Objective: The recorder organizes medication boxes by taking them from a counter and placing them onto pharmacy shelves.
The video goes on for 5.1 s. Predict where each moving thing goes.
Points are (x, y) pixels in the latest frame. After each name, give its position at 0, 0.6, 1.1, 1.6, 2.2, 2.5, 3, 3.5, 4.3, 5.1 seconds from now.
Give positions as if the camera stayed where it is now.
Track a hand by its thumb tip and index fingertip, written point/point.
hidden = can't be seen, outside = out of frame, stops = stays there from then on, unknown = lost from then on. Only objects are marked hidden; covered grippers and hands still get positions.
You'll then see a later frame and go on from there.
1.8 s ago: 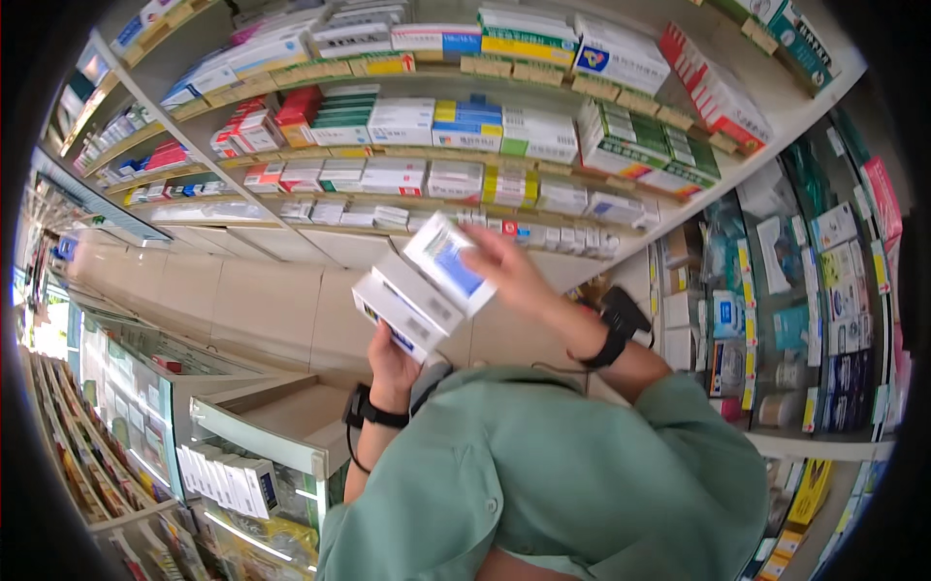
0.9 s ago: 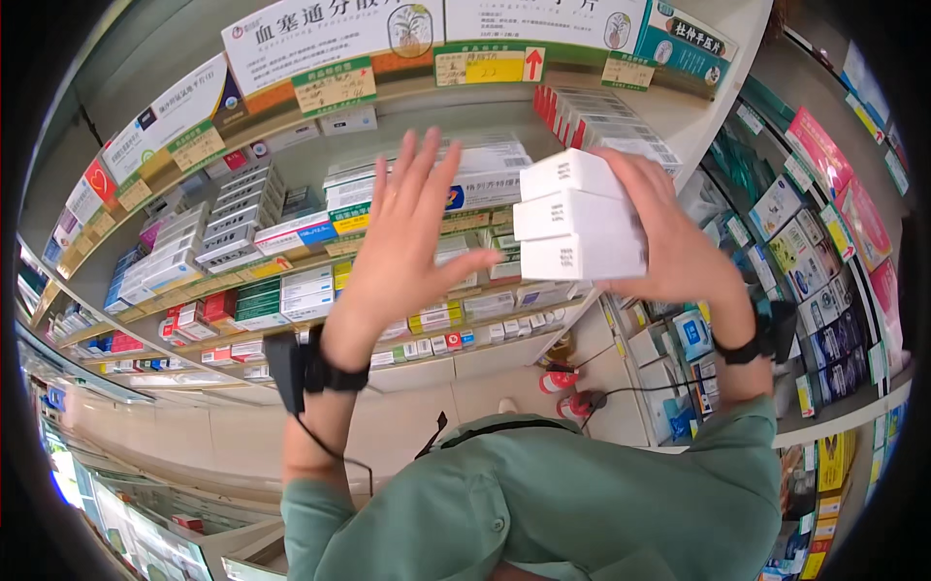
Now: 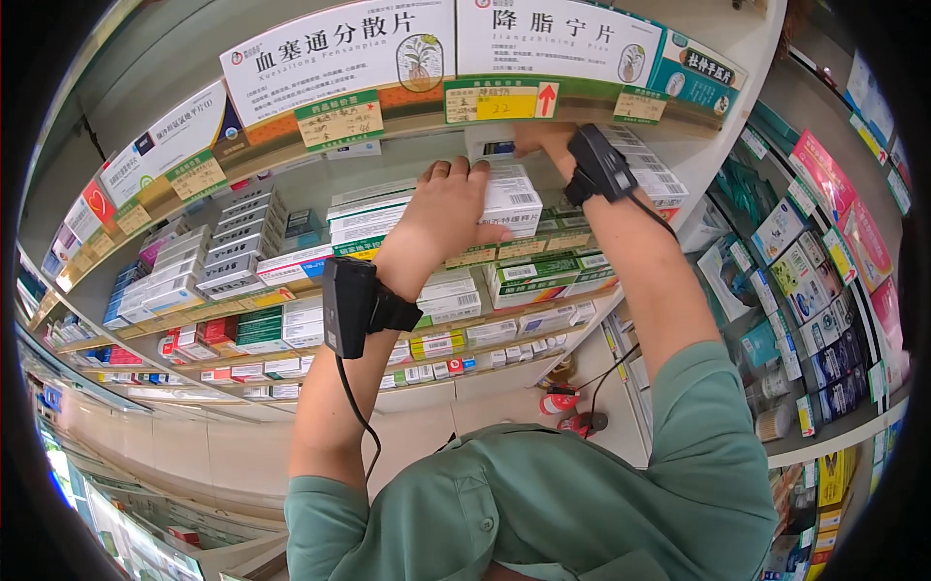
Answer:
stack of three white medicine boxes: (495, 142) (495, 140) (519, 140) hidden hidden hidden hidden hidden hidden hidden
left hand: (503, 233)/(480, 168) (505, 236)/(479, 170) (518, 242)/(496, 158) outside outside outside outside outside outside outside
right hand: (509, 140)/(512, 108) (493, 108)/(502, 77) (547, 136)/(546, 124) (433, 384)/(414, 378) outside outside outside outside outside outside

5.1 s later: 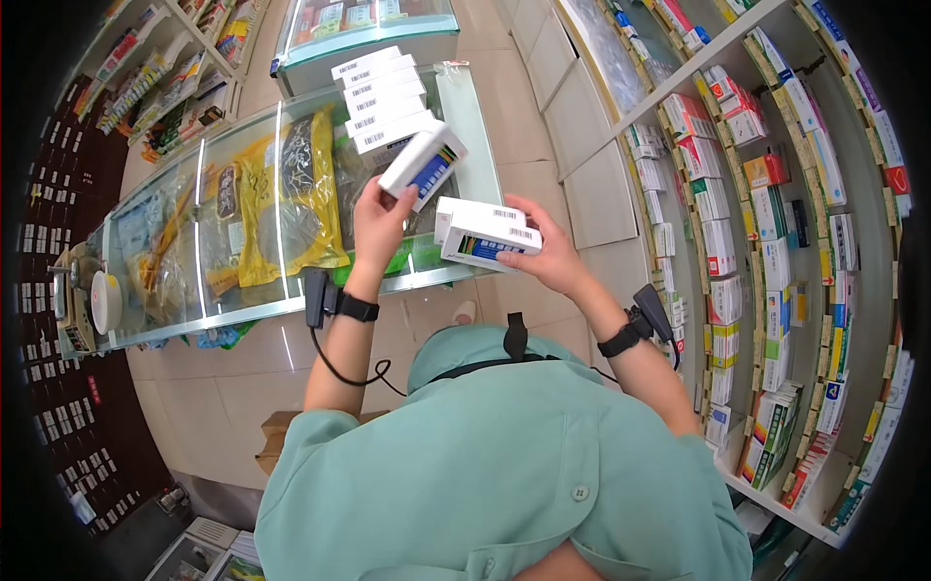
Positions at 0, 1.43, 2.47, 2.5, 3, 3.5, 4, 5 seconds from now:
pair of white and blue medicine boxes: (487, 235) (462, 244) (462, 244) (462, 244) (462, 244) (462, 244) (451, 235) (827, 457)
white and blue medicine box: (423, 166) (455, 204) (455, 204) (455, 204) (455, 204) (455, 204) (454, 212) (843, 452)
pair of white and blue medicine boxes: (390, 125) (403, 131) (486, 174) (486, 174) (480, 156) (423, 131) (411, 164) (775, 407)
left hand: (417, 196)/(397, 170) (382, 165)/(380, 130) (451, 209)/(448, 139) (441, 197)/(448, 140) (426, 162)/(420, 133) (411, 155)/(399, 107) (396, 191)/(380, 147) (762, 397)/(785, 378)
right hand: (502, 257)/(510, 208) (486, 255)/(495, 183) (506, 171)/(514, 154) (507, 170)/(517, 153) (526, 154)/(539, 137) (475, 206)/(496, 149) (467, 270)/(480, 208) (811, 470)/(841, 458)

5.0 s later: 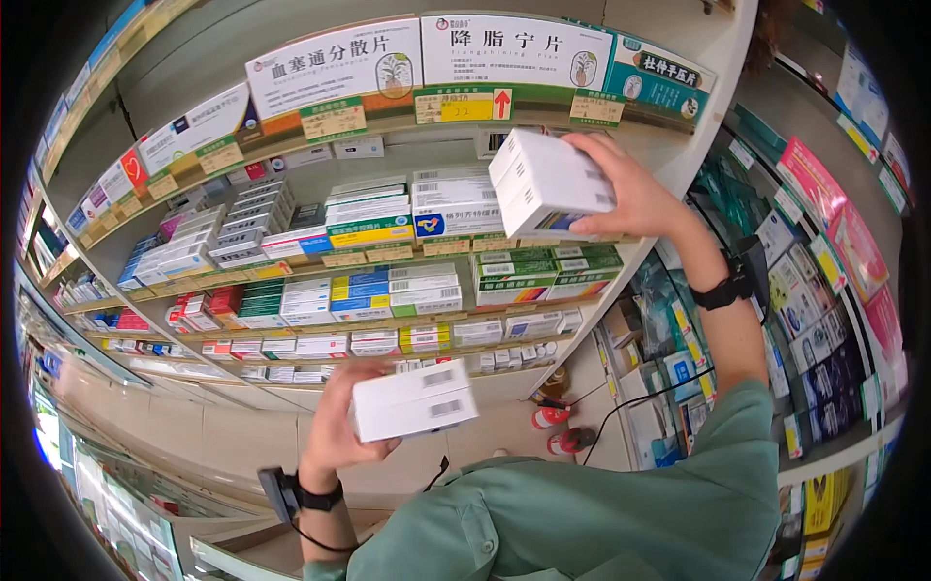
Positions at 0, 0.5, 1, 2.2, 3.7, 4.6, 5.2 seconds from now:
pair of white and blue medicine boxes: (556, 195) (543, 158) (534, 159) hidden hidden hidden hidden
white and blue medicine box: (547, 154) (535, 139) hidden hidden hidden hidden hidden
pair of white and blue medicine boxes: (415, 401) (471, 259) (473, 266) (553, 187) hidden hidden hidden
left hand: (393, 434)/(379, 381) (451, 272)/(466, 223) (450, 278)/(466, 222) (490, 235)/(472, 149) (295, 437)/(289, 438) outside outside
right hand: (578, 227)/(569, 139) (556, 165)/(562, 118) (541, 159)/(542, 131) (575, 222)/(572, 149) (467, 406)/(447, 394) outside outside/(260, 571)

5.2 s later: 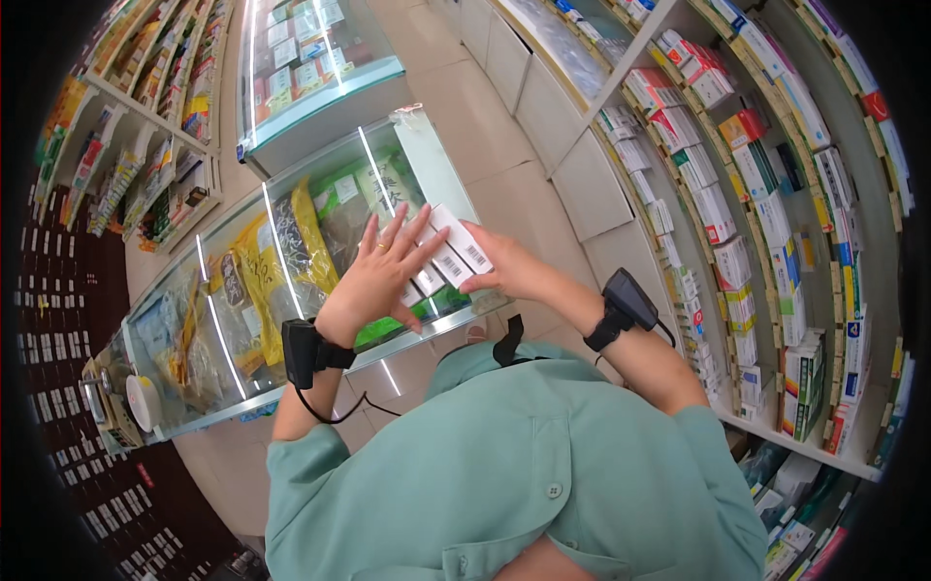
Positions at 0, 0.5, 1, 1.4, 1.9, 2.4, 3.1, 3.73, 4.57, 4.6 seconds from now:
stack of three white medicine boxes: (429, 267) (473, 243) (745, 320) (799, 375) (819, 353) (819, 342) (833, 342) (880, 350) (873, 316) (871, 314)
white and blue medicine box: (461, 241) (625, 261) (873, 410) (867, 398) (867, 396) stops
left hand: (409, 329)/(439, 229) (421, 275)/(446, 204) (651, 332)/(673, 243) (727, 383)/(759, 316) (755, 360)/(788, 306) (761, 347)/(796, 305) (780, 351)/(815, 307) (846, 353)/(858, 286) (849, 321)/(864, 304) (849, 322)/(865, 309)
right hand: (460, 280)/(464, 221) (633, 266)/(621, 248) (859, 418)/(870, 408) (850, 397)/(860, 384) (852, 393)/(862, 379) (861, 357)/(861, 358) (843, 368)/(858, 350) (846, 374)/(879, 344) (865, 329)/(862, 334) (864, 327)/(862, 332)

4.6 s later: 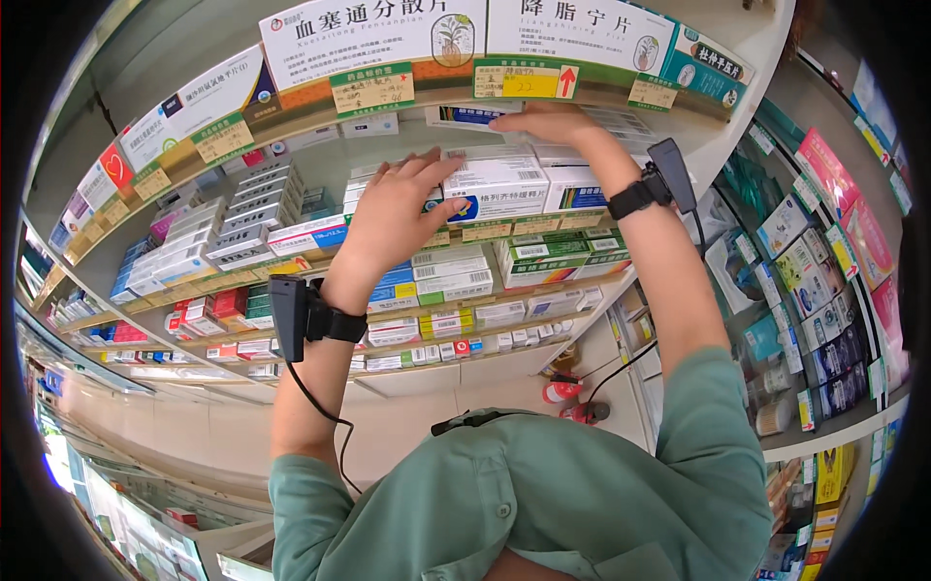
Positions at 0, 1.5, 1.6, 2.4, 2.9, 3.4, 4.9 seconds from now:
left hand: (458, 203)/(450, 153) (470, 209)/(462, 152) (484, 204)/(470, 138) (499, 209)/(486, 148) (495, 206)/(488, 145) (496, 205)/(486, 144) (542, 177)/(549, 159)
right hand: (494, 134)/(515, 122) (516, 139)/(515, 134) (542, 140)/(537, 132) (579, 161)/(568, 142) (594, 173)/(583, 160) (586, 182)/(584, 162) unknown

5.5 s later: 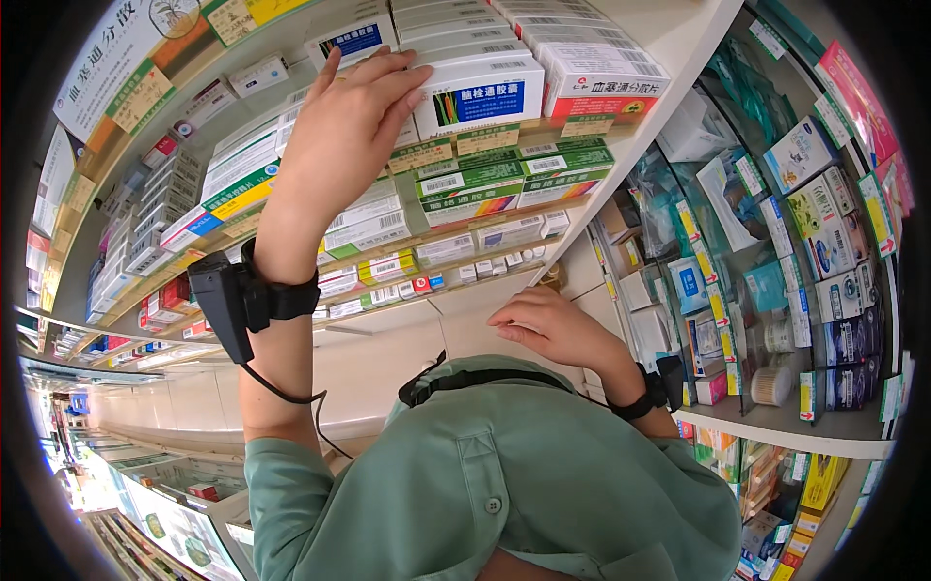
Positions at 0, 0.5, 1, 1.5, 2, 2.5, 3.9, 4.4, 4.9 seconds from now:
white and blue medicine box: (480, 99) (481, 99) (513, 128) (429, 282) (399, 301) (410, 297) (399, 312) (408, 312) (407, 311)
left hand: (411, 93)/(423, 69) (423, 114)/(430, 75) (445, 166)/(439, 110) (369, 279)/(370, 245) (344, 298)/(342, 265) (385, 333)/(359, 265) (370, 315)/(364, 276) stops
right hand: (502, 335)/(499, 325) (503, 336)/(500, 325) (506, 322)/(501, 294) (491, 316)/(496, 244) (459, 329)/(462, 258) (459, 324)/(465, 253) unknown

